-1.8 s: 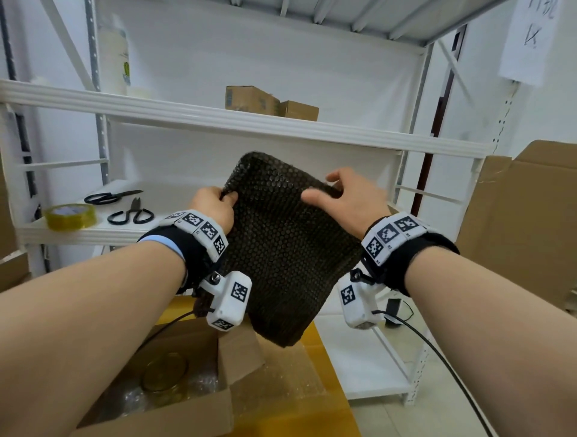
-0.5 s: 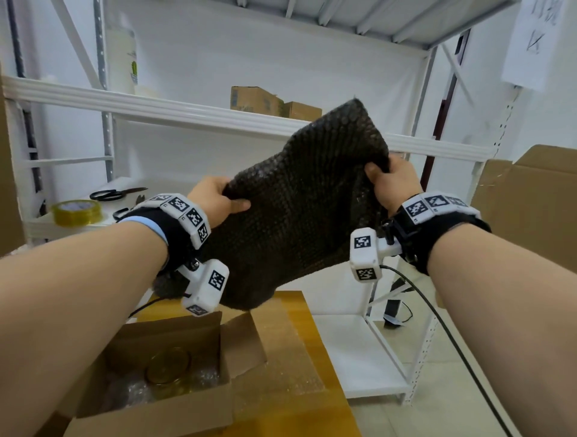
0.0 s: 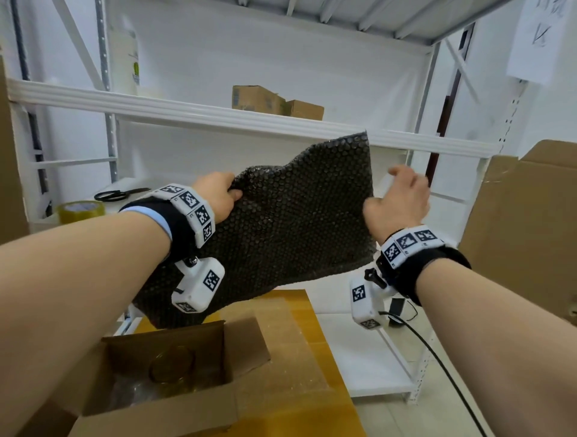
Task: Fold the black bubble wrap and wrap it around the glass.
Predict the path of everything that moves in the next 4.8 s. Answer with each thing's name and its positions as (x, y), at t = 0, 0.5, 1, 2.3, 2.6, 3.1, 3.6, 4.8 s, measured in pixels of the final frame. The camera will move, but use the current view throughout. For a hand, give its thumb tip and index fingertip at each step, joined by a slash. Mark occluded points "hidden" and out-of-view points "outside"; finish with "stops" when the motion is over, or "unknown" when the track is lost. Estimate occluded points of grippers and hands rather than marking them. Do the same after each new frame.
black bubble wrap sheet: (279, 225) (267, 240) (276, 257) (234, 251) (213, 237) (178, 293) (166, 303) (165, 330)
left hand: (240, 190)/(230, 190) (241, 190)/(233, 192) (220, 217)/(230, 199) (186, 241)/(179, 228) (159, 242)/(160, 236) (123, 290)/(129, 291) (118, 307)/(122, 304) (129, 338)/(125, 329)
right hand: (372, 202)/(392, 173) (319, 200)/(296, 171) (308, 209)/(323, 201) (264, 256)/(280, 224) (258, 236)/(261, 236) (220, 295)/(223, 294) (204, 296)/(197, 293) (208, 311)/(204, 299)

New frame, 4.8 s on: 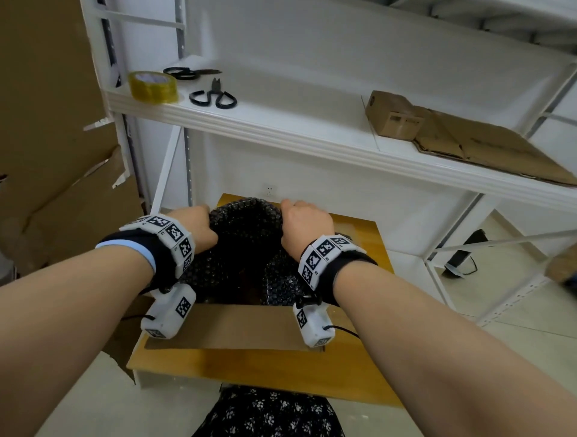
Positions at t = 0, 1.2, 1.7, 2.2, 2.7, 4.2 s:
black bubble wrap sheet: (245, 236) (242, 236) (243, 241) (244, 238) (246, 246) (272, 260)
left hand: (209, 236)/(204, 226) (204, 254)/(199, 223) (212, 264)/(194, 234) (204, 239)/(197, 239) (202, 255)/(188, 244) (259, 248)/(262, 229)
right hand: (292, 227)/(288, 212) (287, 232)/(285, 223) (268, 240)/(280, 223) (280, 228)/(285, 218) (285, 238)/(278, 223) (285, 264)/(291, 234)

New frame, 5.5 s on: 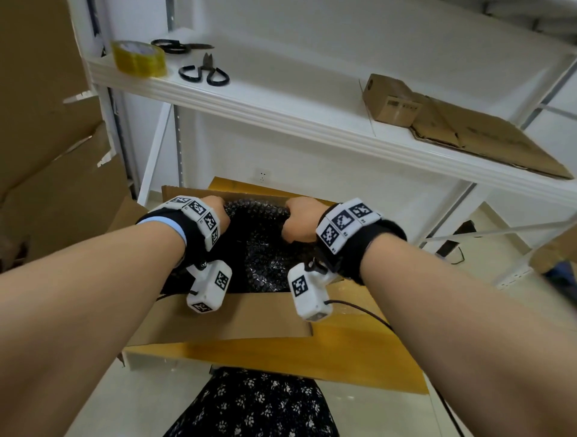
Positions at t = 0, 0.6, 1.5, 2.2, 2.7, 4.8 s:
black bubble wrap sheet: (257, 241) (240, 241) (239, 245) (239, 249) (239, 251) (229, 244)
open cardboard box: (239, 287) (239, 287) (226, 286) stops
left hand: (218, 216)/(218, 216) (225, 221)/(223, 219) (217, 225)/(221, 216) (217, 225)/(218, 215) (213, 237)/(216, 219) (213, 259)/(209, 226)
right hand: (284, 232)/(291, 220) (245, 258)/(276, 240) (251, 260)/(271, 227) (263, 247)/(264, 233) (258, 257)/(273, 227) (253, 241)/(257, 234)

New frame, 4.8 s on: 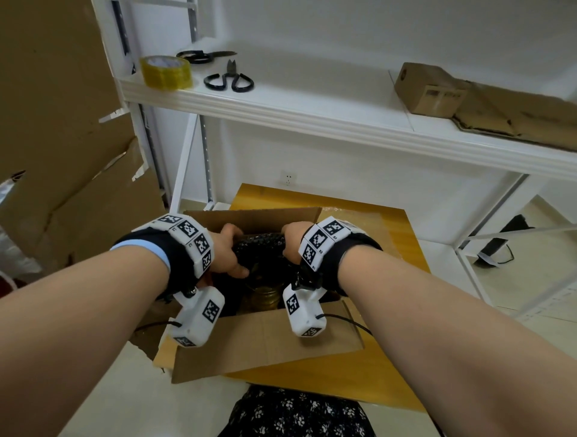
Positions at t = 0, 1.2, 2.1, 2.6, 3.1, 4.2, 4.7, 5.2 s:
black bubble wrap sheet: (261, 257) (262, 259) (262, 258) (266, 259) (264, 262) hidden (273, 261) (283, 261)
left hand: (247, 274)/(241, 239) (238, 280)/(235, 244) (252, 259)/(243, 242) (240, 244)/(258, 236) (238, 248)/(251, 243) unknown
right hand: (286, 252)/(289, 244) (276, 244)/(276, 240) (279, 266)/(286, 240) (284, 257)/(285, 252) (285, 252)/(284, 250) unknown

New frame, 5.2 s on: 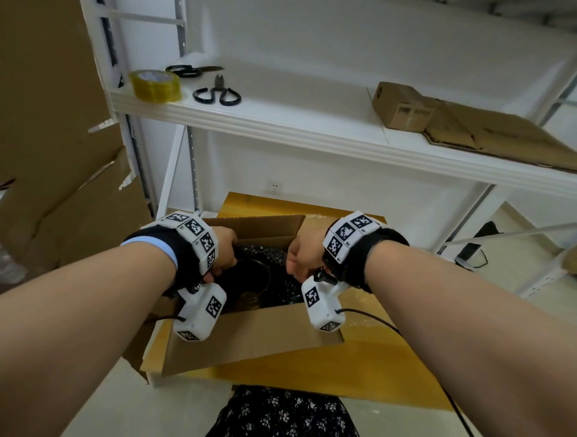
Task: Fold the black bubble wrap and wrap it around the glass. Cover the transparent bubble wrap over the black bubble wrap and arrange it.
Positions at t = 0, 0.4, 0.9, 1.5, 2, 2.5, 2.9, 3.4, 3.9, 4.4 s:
black bubble wrap sheet: (269, 265) (250, 277) stops
transparent bubble wrap sheet: (320, 221) (320, 221) (320, 221) (320, 221) (320, 221) (374, 273) (379, 279) (383, 247) (385, 126) (310, 101)
left hand: (233, 257)/(235, 246) (241, 329)/(244, 306) (222, 309)/(226, 296) (337, 236)/(333, 248) (369, 235)/(364, 245) (361, 245)/(358, 256) (354, 248)/(351, 257) (358, 240)/(355, 250) (384, 169)/(374, 194) (367, 54)/(326, 94)
right hand: (295, 272)/(293, 270) (301, 315)/(295, 300) (262, 325)/(286, 313) (371, 270)/(371, 272) (358, 315)/(358, 300) (366, 330)/(371, 335) (387, 314)/(399, 326) (400, 232)/(398, 236) (445, 79)/(442, 107) (365, 89)/(367, 84)

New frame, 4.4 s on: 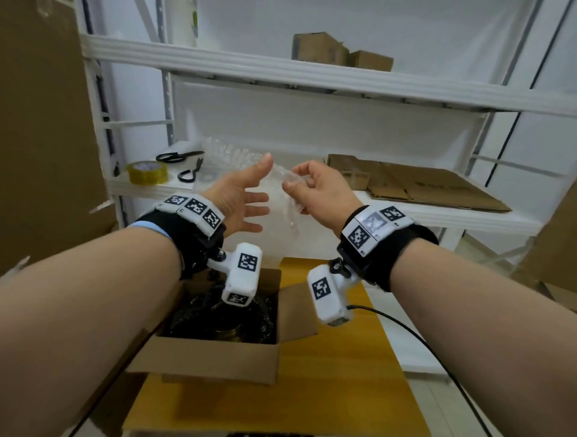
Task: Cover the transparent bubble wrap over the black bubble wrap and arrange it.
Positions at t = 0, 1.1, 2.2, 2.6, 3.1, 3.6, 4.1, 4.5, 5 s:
transparent bubble wrap sheet: (257, 185) (271, 230) (224, 212) (219, 251) (213, 272) (214, 288) (222, 298) (224, 296) (225, 294)
left hand: (277, 164)/(267, 180) (246, 188)/(246, 195) (185, 203)/(183, 207) (178, 236)/(176, 239) (193, 250)/(184, 256) (180, 318)/(180, 304) (202, 339)/(206, 336) (226, 339)/(211, 345) (246, 343)/(224, 336)
right hand: (284, 180)/(289, 174) (276, 231)/(269, 161) (263, 222)/(268, 236) (253, 252)/(256, 265) (254, 302)/(259, 312) (249, 330)/(251, 331) (275, 332)/(279, 330) (246, 335)/(255, 328) (232, 351)/(254, 336)

